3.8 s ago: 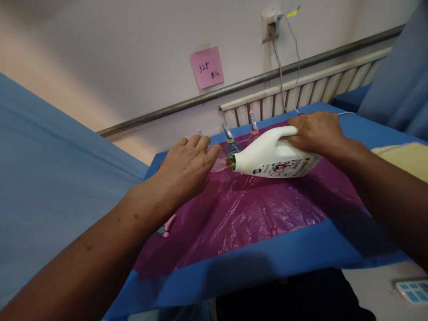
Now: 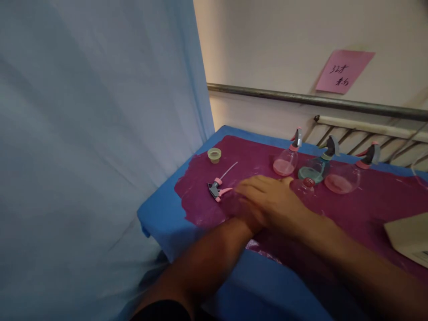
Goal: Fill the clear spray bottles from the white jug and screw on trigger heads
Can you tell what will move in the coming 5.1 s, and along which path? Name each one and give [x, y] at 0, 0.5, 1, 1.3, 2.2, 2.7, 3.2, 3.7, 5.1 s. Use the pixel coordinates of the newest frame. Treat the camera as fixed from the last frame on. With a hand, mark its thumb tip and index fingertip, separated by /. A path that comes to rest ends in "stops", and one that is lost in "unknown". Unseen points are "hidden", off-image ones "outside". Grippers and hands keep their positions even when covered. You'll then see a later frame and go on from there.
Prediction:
grey and pink trigger head: [215, 190] [214, 192] [393, 155] outside [329, 172] [326, 172] [323, 176] [317, 178] [313, 171]
right hand: [245, 200]/[235, 198] [214, 189]/[213, 186] [351, 163]/[372, 139] [400, 168]/[426, 151] [320, 181]/[308, 173] [319, 180]/[307, 175] [305, 188]/[311, 174] [299, 190]/[311, 182] [307, 189]/[307, 161]

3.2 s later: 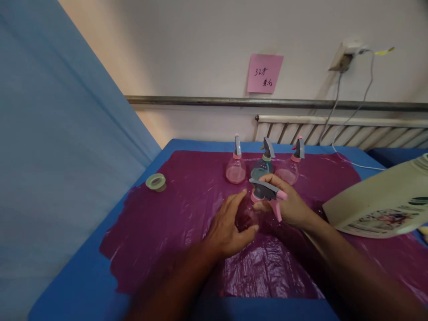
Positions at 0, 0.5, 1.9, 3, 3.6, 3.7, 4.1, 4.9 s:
clear pink spray bottle: [251, 215] [251, 217] [251, 219] [252, 222] [252, 221] [252, 221] [253, 216] [251, 233]
grey and pink trigger head: [265, 191] [262, 195] [257, 189] [271, 185] [270, 181] [270, 180] [270, 180] [275, 187]
left hand: [252, 227]/[246, 191] [253, 228]/[250, 193] [252, 229]/[251, 195] [253, 232]/[249, 196] [252, 229]/[250, 200] [252, 229]/[249, 200] [251, 226]/[248, 194] [251, 234]/[257, 206]
right hand: [251, 211]/[257, 189] [246, 214]/[259, 198] [254, 210]/[249, 177] [273, 200]/[259, 177] [265, 199]/[261, 182] [263, 198]/[260, 179] [261, 196]/[258, 168] [270, 211]/[258, 177]

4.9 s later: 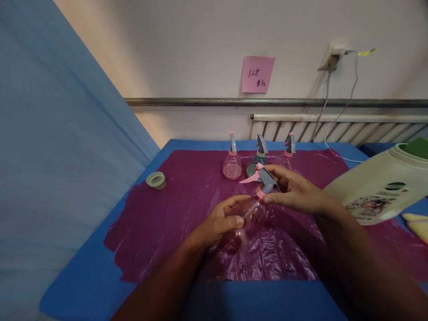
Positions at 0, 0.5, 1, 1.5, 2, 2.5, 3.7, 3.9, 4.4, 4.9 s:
clear pink spray bottle: [245, 223] [248, 219] [248, 217] [246, 214] [245, 213] [215, 195] [195, 174] stops
grey and pink trigger head: [265, 179] [253, 179] [251, 179] [249, 178] [250, 181] [223, 162] [187, 151] stops
clear pink spray bottle: [232, 167] [232, 167] [232, 167] [232, 167] [232, 167] hidden [233, 168] [232, 169] [248, 208] [248, 208]
grey and pink trigger head: [233, 143] [233, 143] [233, 143] [233, 143] [233, 143] [233, 143] [236, 143] [234, 146] [251, 183] [255, 185]
left hand: [244, 223]/[251, 199] [253, 232]/[252, 191] [250, 227]/[246, 187] [249, 224]/[243, 185] [248, 220]/[242, 188] [270, 252]/[261, 239] [245, 212]/[236, 228] [238, 205]/[237, 215] [257, 218]/[249, 195] [255, 218]/[253, 194]
right hand: [262, 201]/[251, 171] [246, 195]/[248, 167] [250, 195]/[246, 166] [248, 193]/[247, 161] [247, 199]/[245, 165] [217, 176]/[221, 162] [229, 151]/[234, 142] [229, 153]/[231, 146] [243, 195]/[252, 174] [250, 199]/[262, 176]

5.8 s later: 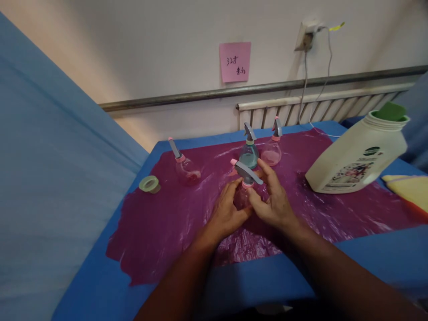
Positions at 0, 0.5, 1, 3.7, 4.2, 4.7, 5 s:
white jug with green spout: [358, 158] [358, 158] [358, 158] hidden hidden hidden [321, 165]
clear pink spray bottle: [243, 197] [244, 198] [246, 199] [247, 195] [252, 198] [248, 193] [232, 200]
grey and pink trigger head: [247, 174] [248, 174] [251, 174] [161, 257] stops
left hand: [253, 204]/[245, 180] [254, 206]/[246, 180] [256, 207]/[247, 180] [250, 208]/[241, 180] [254, 212]/[243, 180] [252, 206]/[239, 175] [237, 209]/[223, 179]

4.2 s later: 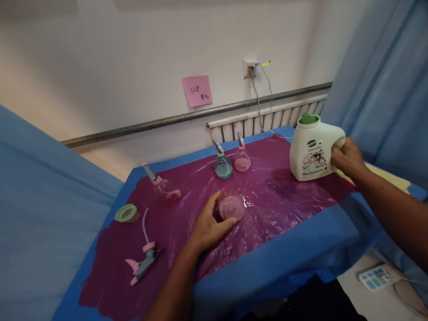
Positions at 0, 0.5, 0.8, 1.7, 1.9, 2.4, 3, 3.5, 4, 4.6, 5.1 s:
white jug with green spout: hidden hidden [280, 165] [266, 177] [265, 177] [262, 180] [259, 183] stops
clear pink spray bottle: [231, 206] [225, 202] [212, 212] [198, 201] [198, 201] stops
left hand: [235, 218]/[222, 191] [229, 212]/[216, 187] [217, 218]/[203, 194] [200, 213]/[191, 188] [198, 214]/[193, 189] [192, 216]/[194, 190] [187, 220]/[196, 192] [188, 219]/[199, 192] [189, 218]/[199, 191] [187, 218]/[201, 190] [186, 215]/[203, 189]

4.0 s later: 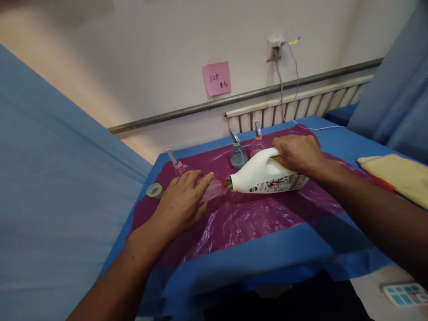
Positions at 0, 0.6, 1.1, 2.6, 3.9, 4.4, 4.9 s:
white jug with green spout: [269, 174] [269, 173] [270, 173] [271, 171] [317, 160] [297, 173] [297, 173]
clear pink spray bottle: [212, 189] [213, 188] [213, 187] [223, 180] [226, 183] [238, 188] [239, 190]
left hand: [202, 198]/[212, 176] [201, 198]/[214, 175] [200, 195]/[216, 174] [208, 182]/[224, 173] [233, 193]/[218, 175] [243, 201]/[230, 181] [238, 200]/[232, 186]
right hand: [273, 153]/[277, 150] [273, 154]/[276, 150] [273, 153]/[276, 150] [272, 153]/[275, 149] [342, 157]/[341, 157] unknown

